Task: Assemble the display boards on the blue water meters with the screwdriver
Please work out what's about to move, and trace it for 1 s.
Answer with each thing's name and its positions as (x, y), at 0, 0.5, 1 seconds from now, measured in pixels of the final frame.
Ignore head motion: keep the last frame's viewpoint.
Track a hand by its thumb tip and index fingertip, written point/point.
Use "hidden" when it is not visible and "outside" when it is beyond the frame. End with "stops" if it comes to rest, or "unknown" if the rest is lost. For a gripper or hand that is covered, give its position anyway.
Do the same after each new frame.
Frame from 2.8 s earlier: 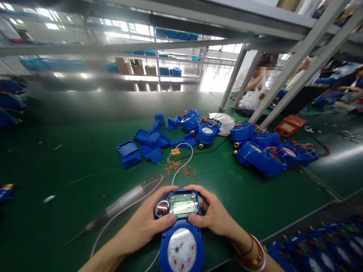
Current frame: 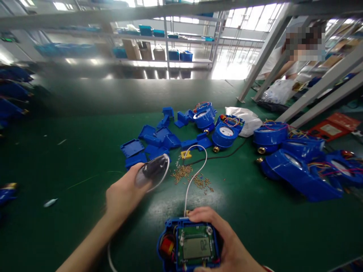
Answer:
electric screwdriver: (146, 174) (120, 145) (111, 166)
blue water meter with fitted display: (190, 251) (189, 242) (191, 247)
left hand: (151, 176)/(147, 166) (151, 145)/(143, 135) (122, 164)/(127, 143)

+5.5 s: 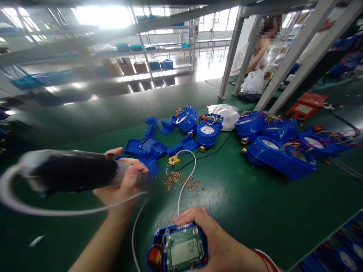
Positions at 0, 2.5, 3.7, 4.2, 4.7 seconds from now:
electric screwdriver: (91, 171) hidden hidden outside (105, 218)
blue water meter with fitted display: (179, 255) outside outside outside outside
right hand: outside/(178, 227) outside/(201, 221) outside/(201, 218) outside/(199, 219) outside/(191, 249)

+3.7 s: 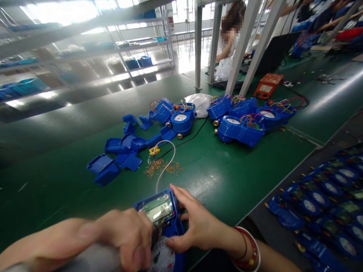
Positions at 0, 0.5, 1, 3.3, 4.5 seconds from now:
electric screwdriver: hidden (72, 247) (89, 205) outside hidden
blue water meter with fitted display: (162, 230) (160, 234) (158, 241) hidden hidden
right hand: (168, 254)/(170, 185) (168, 251)/(168, 186) (163, 246)/(163, 209) outside outside/(8, 240)

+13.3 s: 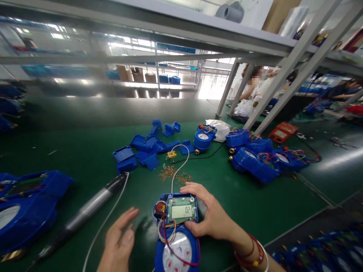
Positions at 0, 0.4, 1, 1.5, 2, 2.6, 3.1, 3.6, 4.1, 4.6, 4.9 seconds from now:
blue water meter with loose wires: (177, 238) (177, 242) (178, 247) (177, 248) (178, 248) (182, 253) (182, 253) (186, 246) stops
display board in blue holder: (182, 209) (186, 196) (193, 195) (186, 190) (188, 186) (182, 200) (176, 193) (179, 193) (182, 201) (180, 205) (181, 205)
left hand: (129, 225)/(135, 215) (173, 215)/(168, 220) (176, 211)/(171, 231) (167, 206)/(164, 232) (168, 208)/(166, 238) (168, 207)/(161, 170) (166, 204)/(172, 179) (169, 205)/(172, 182) (168, 207)/(175, 184) (160, 218)/(168, 216) (159, 217)/(169, 215)
right hand: (188, 226)/(182, 194) (191, 216)/(184, 193) (181, 209)/(181, 209) (179, 202)/(177, 201) (179, 198)/(178, 195) (178, 204)/(174, 193) (194, 178)/(184, 180) (170, 224)/(180, 165) (180, 196)/(180, 182) (179, 195)/(176, 186) (180, 194)/(175, 184)

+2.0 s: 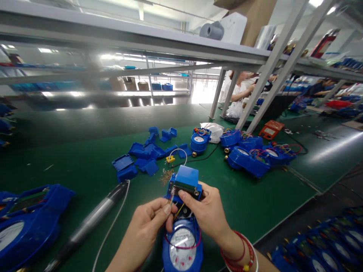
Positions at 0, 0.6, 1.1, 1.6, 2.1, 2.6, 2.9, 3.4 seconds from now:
blue water meter with loose wires: (183, 236) (186, 239) (186, 239) (189, 234) stops
display board in blue holder: (187, 182) (183, 194) (177, 190) (179, 190) (183, 197) (181, 201) stops
left hand: (171, 203)/(171, 230) (171, 204)/(161, 172) (169, 201)/(173, 177) (172, 203)/(173, 180) (171, 205)/(175, 182) (164, 214)/(171, 211) (163, 214)/(172, 210) (170, 226)/(174, 227)
right hand: (180, 193)/(179, 192) (179, 197)/(176, 190) (192, 175)/(183, 179) (173, 219)/(178, 165) (181, 193)/(179, 181) (180, 193)/(176, 185) (180, 192)/(176, 183) (189, 193)/(178, 182)

